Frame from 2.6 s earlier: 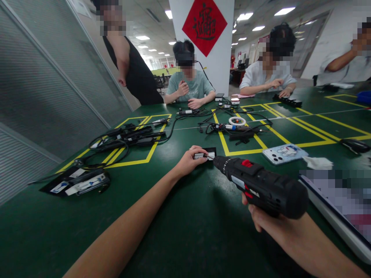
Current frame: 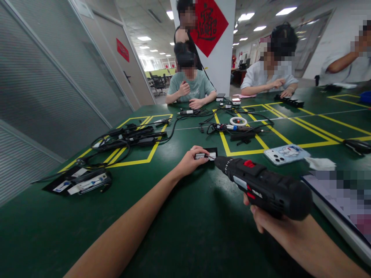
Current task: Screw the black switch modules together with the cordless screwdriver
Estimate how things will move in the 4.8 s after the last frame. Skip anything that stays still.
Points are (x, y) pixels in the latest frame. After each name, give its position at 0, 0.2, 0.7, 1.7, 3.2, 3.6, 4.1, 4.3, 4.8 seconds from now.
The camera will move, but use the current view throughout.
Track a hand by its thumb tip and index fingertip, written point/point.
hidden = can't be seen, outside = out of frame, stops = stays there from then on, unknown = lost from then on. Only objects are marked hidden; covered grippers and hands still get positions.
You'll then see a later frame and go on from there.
right hand: (250, 205)/(248, 209) (251, 206)/(249, 209) (250, 208)/(249, 211) (249, 206)/(247, 208) (250, 207)/(248, 209) (251, 205)/(248, 208) (254, 210)/(263, 224) (256, 207)/(259, 217) (257, 212)/(264, 224)

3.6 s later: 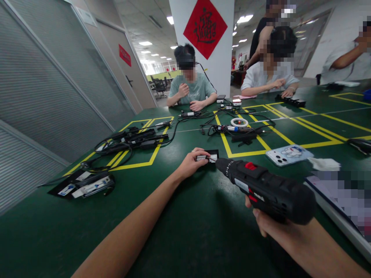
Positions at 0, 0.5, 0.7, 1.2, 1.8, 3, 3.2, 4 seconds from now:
right hand: (254, 208)/(251, 211) (257, 213)/(266, 227) (259, 210)/(262, 220) (259, 215)/(267, 228) (260, 214)/(264, 223) (257, 219)/(263, 229) (255, 217)/(261, 229) (259, 216)/(260, 222)

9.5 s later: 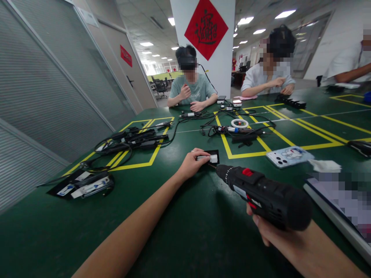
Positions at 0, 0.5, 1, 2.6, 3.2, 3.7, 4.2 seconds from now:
right hand: (254, 213)/(246, 205) (255, 219)/(266, 235) (255, 220)/(258, 227) (254, 216)/(247, 205) stops

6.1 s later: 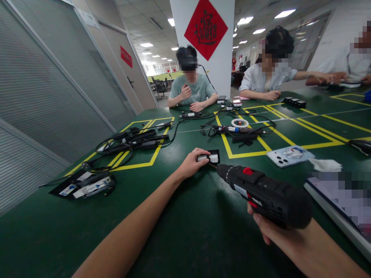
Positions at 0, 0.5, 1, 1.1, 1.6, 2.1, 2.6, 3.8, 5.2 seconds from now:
right hand: (255, 215)/(245, 201) (256, 214)/(247, 202) (256, 212)/(248, 207) (255, 212)/(249, 206) (256, 213)/(247, 202) (255, 212)/(247, 206) (255, 212)/(247, 207) (257, 217)/(255, 218) (257, 212)/(247, 206)

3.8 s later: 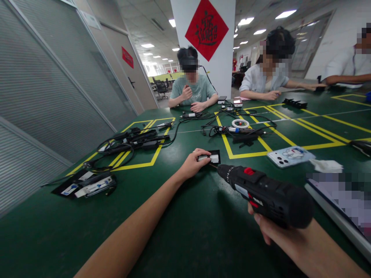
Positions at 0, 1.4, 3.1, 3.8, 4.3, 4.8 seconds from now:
right hand: (257, 217)/(255, 218) (257, 212)/(248, 206) (257, 214)/(250, 210) (256, 211)/(253, 211) (257, 217)/(268, 234) (257, 218)/(267, 234)

